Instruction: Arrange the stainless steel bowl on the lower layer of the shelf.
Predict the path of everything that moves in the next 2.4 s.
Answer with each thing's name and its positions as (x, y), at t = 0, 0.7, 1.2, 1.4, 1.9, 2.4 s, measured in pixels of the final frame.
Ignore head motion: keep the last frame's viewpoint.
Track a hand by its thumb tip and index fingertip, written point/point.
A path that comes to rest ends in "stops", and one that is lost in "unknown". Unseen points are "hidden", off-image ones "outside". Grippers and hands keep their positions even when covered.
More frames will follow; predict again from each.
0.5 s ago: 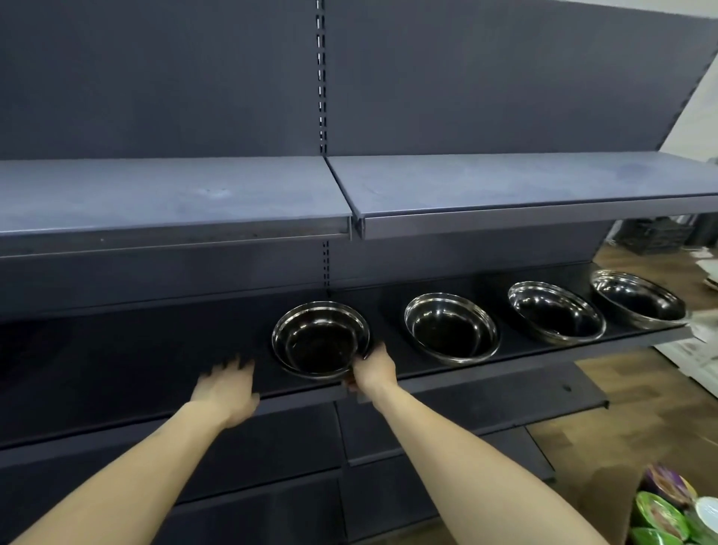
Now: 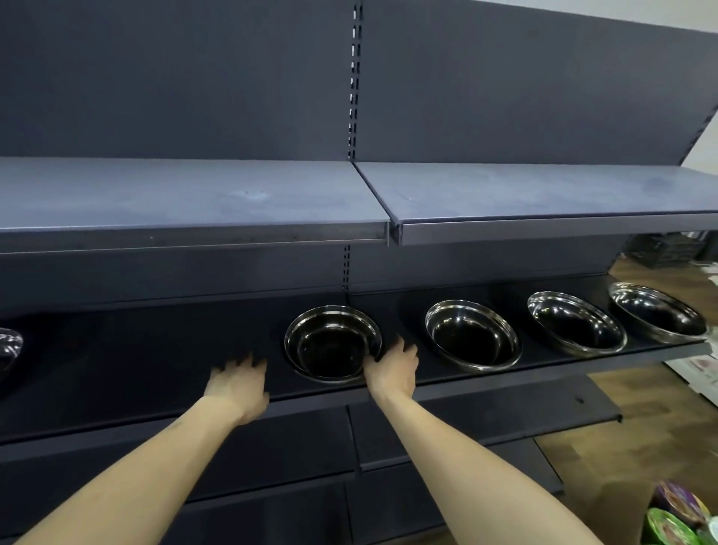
stainless steel bowl: (8, 353) (8, 353) (8, 353) (1, 375) (52, 377) (198, 354)
left hand: (267, 390)/(264, 355) (97, 392)/(99, 355) outside outside outside (87, 410)/(82, 381)
right hand: (367, 356)/(397, 337) (145, 382)/(167, 355) outside/(4, 374) outside/(20, 360) (45, 369)/(93, 340) (188, 366)/(206, 360)

